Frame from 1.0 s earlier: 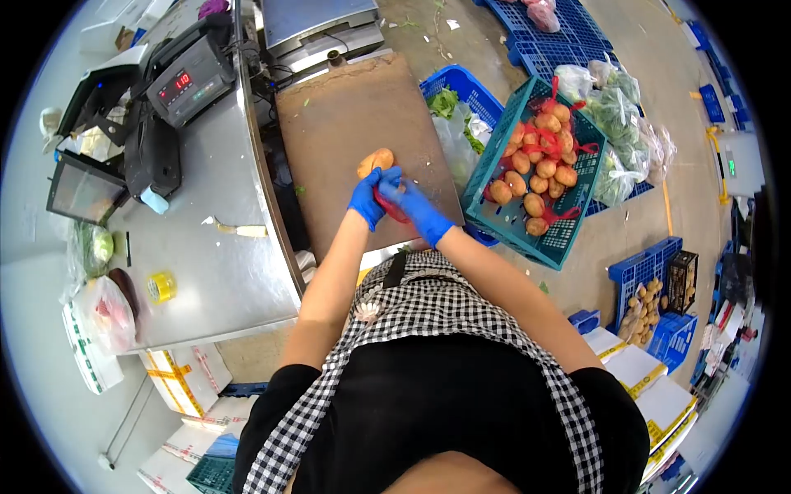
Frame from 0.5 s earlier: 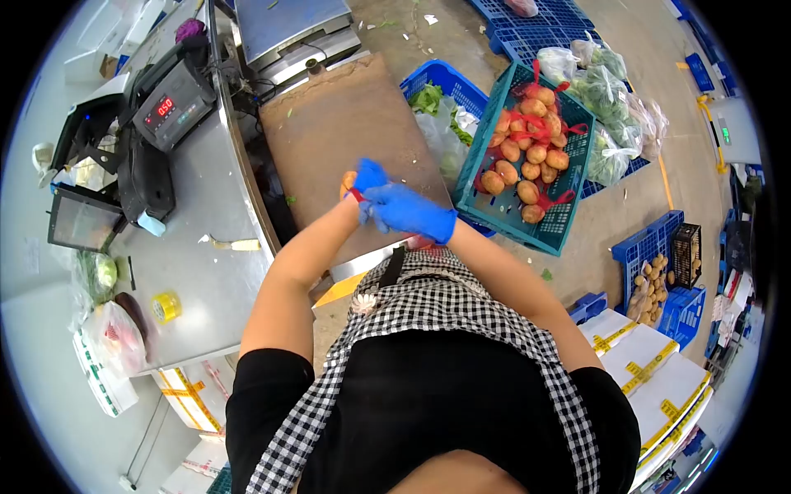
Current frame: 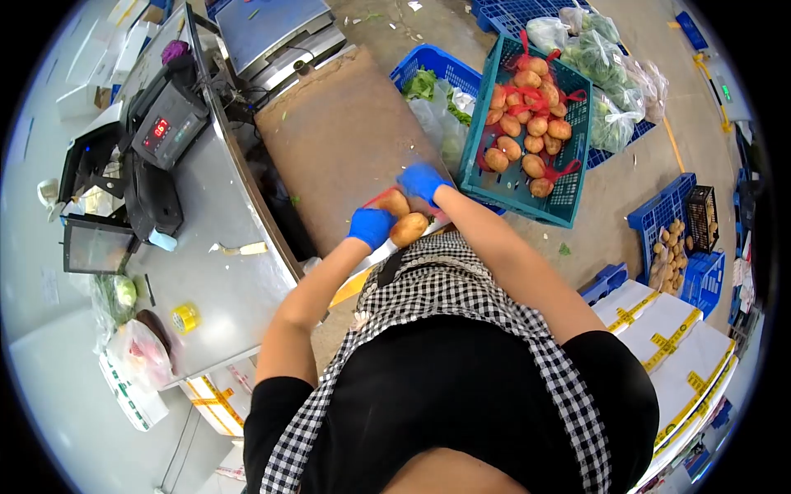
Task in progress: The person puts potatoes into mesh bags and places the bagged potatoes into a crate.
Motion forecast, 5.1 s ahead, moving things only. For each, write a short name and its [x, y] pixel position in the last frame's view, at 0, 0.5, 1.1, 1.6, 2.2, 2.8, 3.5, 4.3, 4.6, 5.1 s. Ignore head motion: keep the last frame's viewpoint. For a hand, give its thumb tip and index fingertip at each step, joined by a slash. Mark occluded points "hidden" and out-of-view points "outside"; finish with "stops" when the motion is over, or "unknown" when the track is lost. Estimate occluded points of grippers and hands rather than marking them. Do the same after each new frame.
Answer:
red mesh bag of potatoes: [400, 216] [393, 201] [399, 196] [416, 206] [527, 141] [531, 156] stops
red mesh bag of potatoes: [502, 153] [502, 153] [502, 153] [502, 153] [502, 153] [502, 153] [502, 153] [536, 159] [437, 174] [367, 175]
left hand: [395, 217]/[383, 221] [375, 194]/[394, 195] [405, 193]/[424, 203] [420, 152]/[425, 181] [591, 138]/[586, 148] [507, 179]/[507, 186] [502, 211]/[503, 212] [519, 152]/[525, 160] [449, 156]/[453, 165] [354, 175]/[360, 182]
right hand: [401, 180]/[406, 183] [415, 216]/[421, 221] [420, 211]/[423, 210] [439, 213]/[436, 211] [552, 145]/[553, 139] [524, 140]/[521, 140] [508, 184]/[507, 186] [538, 184]/[534, 187] [478, 217]/[479, 217] [457, 212]/[456, 211]

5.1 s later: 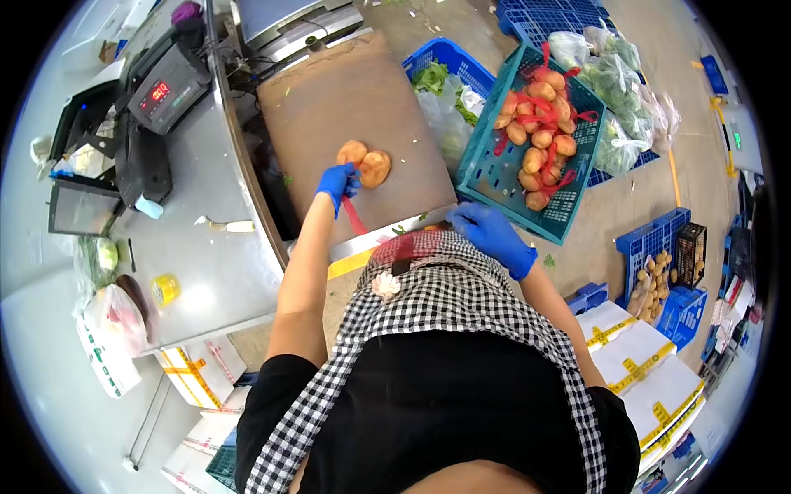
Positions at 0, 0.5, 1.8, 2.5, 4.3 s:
red mesh bag of potatoes: [365, 163] [360, 162] [401, 211] [440, 160] [534, 167]
left hand: [354, 164]/[359, 172] [372, 236]/[381, 234] [397, 212]/[392, 212] [451, 170]/[474, 183] [615, 162]/[608, 152]
right hand: [455, 220]/[454, 219] [358, 204]/[356, 212] [385, 170]/[387, 174] [471, 209]/[477, 203] [569, 147]/[568, 148]

